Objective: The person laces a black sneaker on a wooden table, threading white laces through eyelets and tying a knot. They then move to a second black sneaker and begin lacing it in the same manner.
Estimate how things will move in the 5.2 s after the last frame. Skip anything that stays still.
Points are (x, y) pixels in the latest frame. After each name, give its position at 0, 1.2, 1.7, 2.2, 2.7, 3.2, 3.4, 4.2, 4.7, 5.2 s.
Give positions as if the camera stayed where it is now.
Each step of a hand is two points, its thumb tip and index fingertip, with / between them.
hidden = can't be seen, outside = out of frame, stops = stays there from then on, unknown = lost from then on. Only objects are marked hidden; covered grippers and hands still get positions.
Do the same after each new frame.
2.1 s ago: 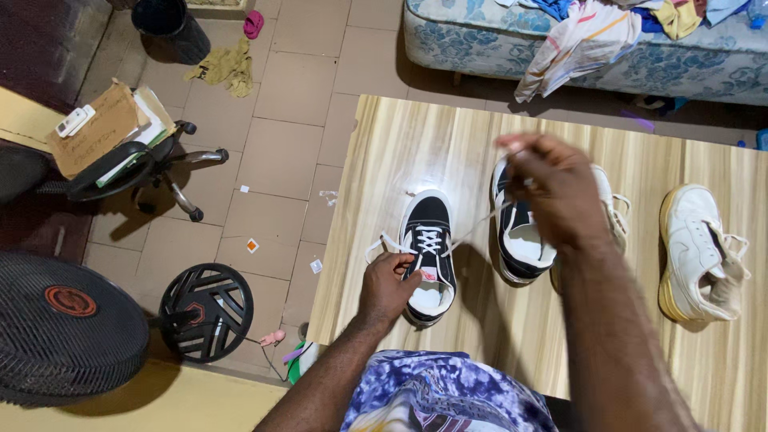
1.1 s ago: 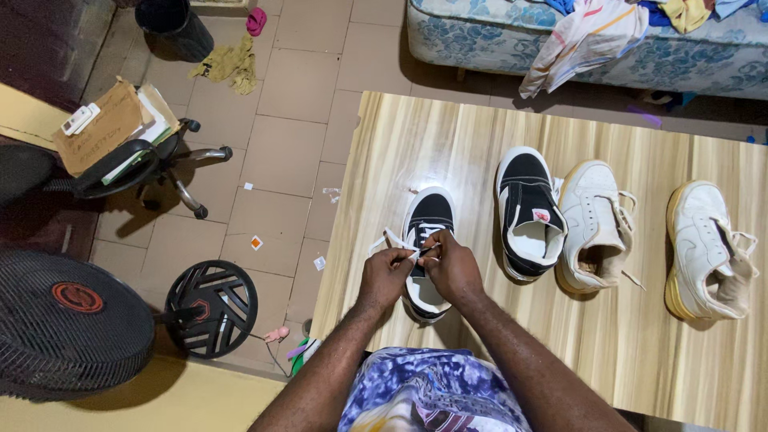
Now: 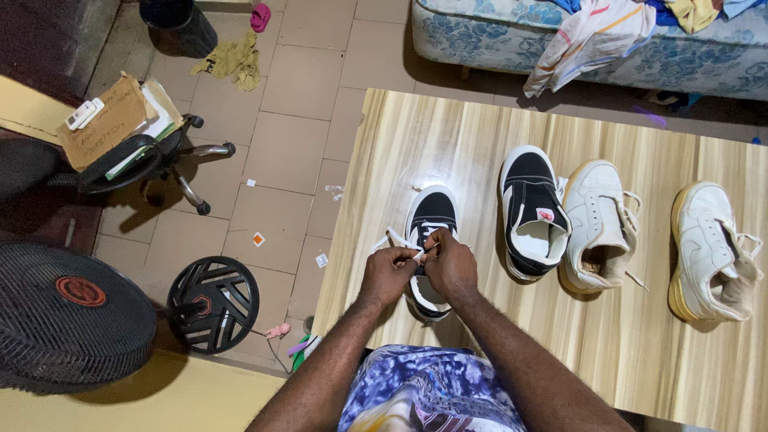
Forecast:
left hand: (416, 262)/(416, 257) (416, 256)/(416, 256) (367, 242)/(380, 249) (315, 264)/(318, 263) (415, 266)/(406, 261) (361, 258)/(359, 265) (358, 256)/(357, 265) (396, 219)/(400, 224) (217, 193)/(240, 178) (389, 223)/(396, 222)
right hand: (429, 256)/(431, 246) (431, 254)/(431, 235) (437, 267)/(434, 242) (444, 259)/(449, 225) (435, 269)/(465, 227) (447, 266)/(466, 237) (449, 262)/(461, 245) (444, 268)/(457, 257) (452, 263)/(460, 256) (454, 261)/(458, 257)

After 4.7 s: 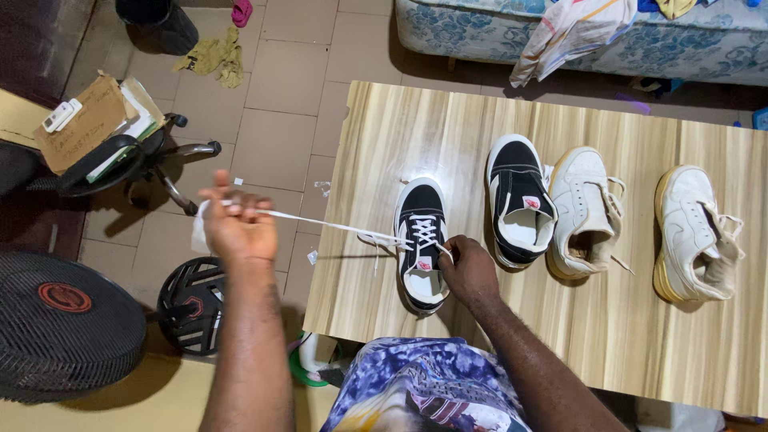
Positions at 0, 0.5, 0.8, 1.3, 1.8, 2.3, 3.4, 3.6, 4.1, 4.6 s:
white shoelace: (406, 235) (415, 234) (420, 232) (421, 231) (420, 232) (430, 234) stops
left hand: (202, 192)/(225, 176) (378, 218)/(385, 216) (432, 258)/(428, 254) (433, 256)/(428, 253) (436, 254)/(429, 253) (426, 266)/(416, 236) (416, 270)/(393, 237) (415, 271)/(394, 237) (406, 246)/(401, 247) (396, 240)/(387, 244)
right hand: (442, 257)/(450, 249) (444, 254)/(449, 250) (445, 256)/(448, 251) (446, 256)/(447, 250) (446, 255)/(447, 251) (485, 231)/(479, 234) (500, 235)/(488, 239) (512, 236)/(501, 237) (466, 232)/(466, 224) (499, 247)/(502, 227)

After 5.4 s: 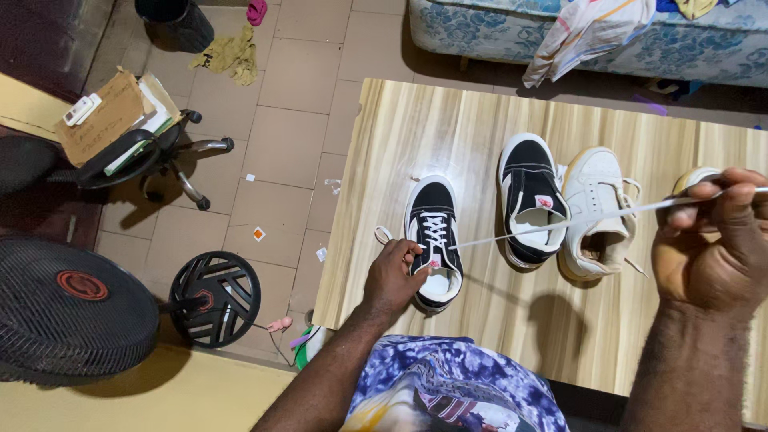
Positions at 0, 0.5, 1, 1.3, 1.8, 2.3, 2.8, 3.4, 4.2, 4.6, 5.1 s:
white shoelace: (440, 234) (429, 230) stops
left hand: (427, 273)/(417, 253) (414, 257)/(413, 250) (414, 256)/(416, 252) (413, 251)/(418, 253) (346, 250)/(362, 259) (321, 262)/(321, 266) (412, 259)/(410, 254) (393, 256)/(391, 247) (414, 252)/(411, 252) (406, 246)/(408, 258) (387, 250)/(391, 262)
right hand: (721, 188)/(710, 195) (430, 257)/(433, 255) (426, 255)/(432, 255) (424, 255)/(428, 254) (446, 254)/(449, 245) (444, 253)/(446, 243) (437, 263)/(440, 244) (439, 262)/(440, 243) (427, 257)/(431, 252) (426, 255)/(436, 252) (441, 260)/(454, 238)

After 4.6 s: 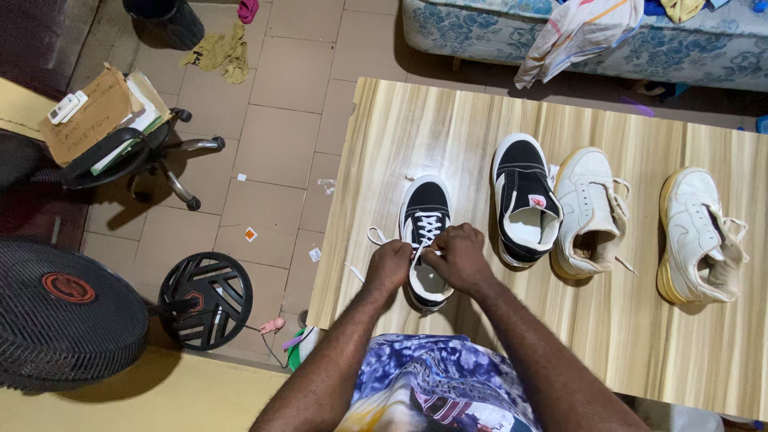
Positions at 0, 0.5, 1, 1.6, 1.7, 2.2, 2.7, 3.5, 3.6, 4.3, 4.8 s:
left hand: (405, 247)/(407, 259) (386, 250)/(390, 263) (400, 235)/(402, 245) (226, 198)/(243, 190) (216, 193)/(242, 179) (403, 232)/(397, 257) (372, 223)/(375, 232) (391, 237)/(385, 248) (396, 234)/(388, 247) (369, 236)/(359, 225) (395, 234)/(395, 243)
right hand: (425, 256)/(435, 253) (440, 261)/(453, 240) (437, 266)/(447, 241) (439, 265)/(450, 243) (438, 263)/(449, 246) stops

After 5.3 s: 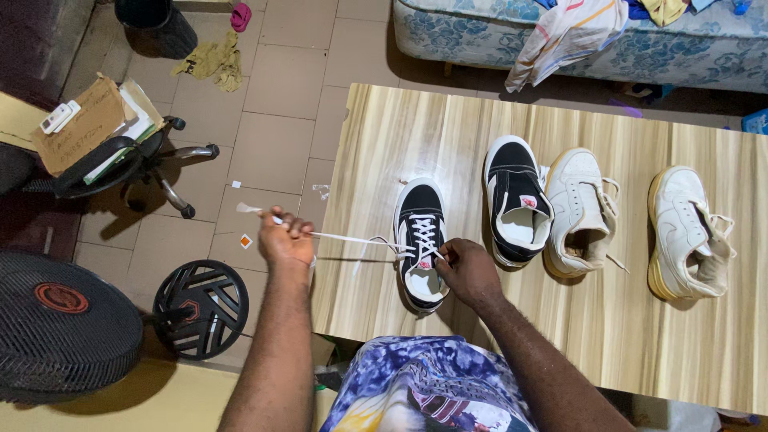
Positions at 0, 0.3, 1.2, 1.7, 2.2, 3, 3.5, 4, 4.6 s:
white shoelace: (409, 239) (414, 237) (420, 233) (420, 232) (427, 235) stops
left hand: (263, 209)/(278, 210) (342, 210)/(352, 205) (436, 258)/(432, 252) (436, 258)/(432, 255) (427, 268)/(427, 250) (417, 257)/(422, 236) (423, 266)/(414, 240) (415, 265)/(406, 244) (406, 251)/(401, 257)
right hand: (437, 263)/(445, 254) (441, 260)/(446, 255) (445, 256)/(444, 253) (449, 255)/(443, 253) (501, 223)/(487, 226) (464, 264)/(464, 269) (486, 266)/(492, 256) (452, 255)/(459, 258) (459, 259)/(462, 269)

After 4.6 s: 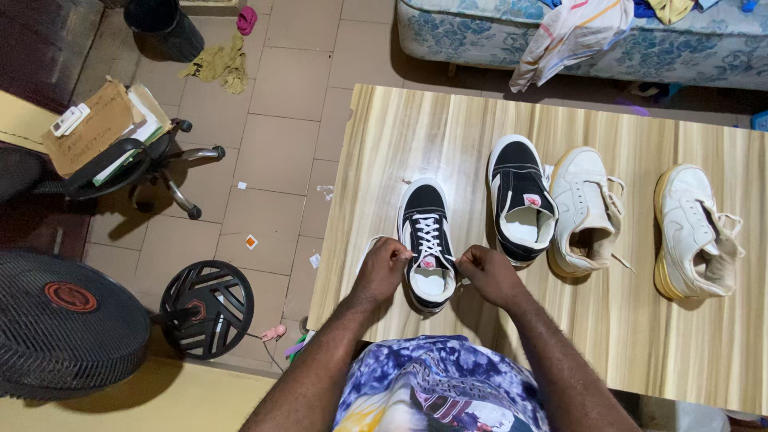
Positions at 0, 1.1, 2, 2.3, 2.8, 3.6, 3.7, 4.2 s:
black sneaker with white trim: (426, 244) (426, 248) (432, 253) (432, 251) (426, 249) (378, 190) stops
white shoelace: (427, 239) (426, 240) (430, 242) (433, 242) (426, 241) (376, 181) stops
left hand: (408, 253)/(403, 258) (420, 282)/(404, 243) (418, 277)/(408, 244) (421, 276)/(405, 244) (417, 270)/(396, 241) (370, 209)/(350, 187) (371, 208)/(350, 186) (378, 211)/(350, 177)
right hand: (461, 260)/(464, 270) (430, 281)/(434, 263) (431, 271)/(432, 260) (437, 279)/(460, 234) (435, 278)/(453, 248) (392, 216)/(402, 192) stops

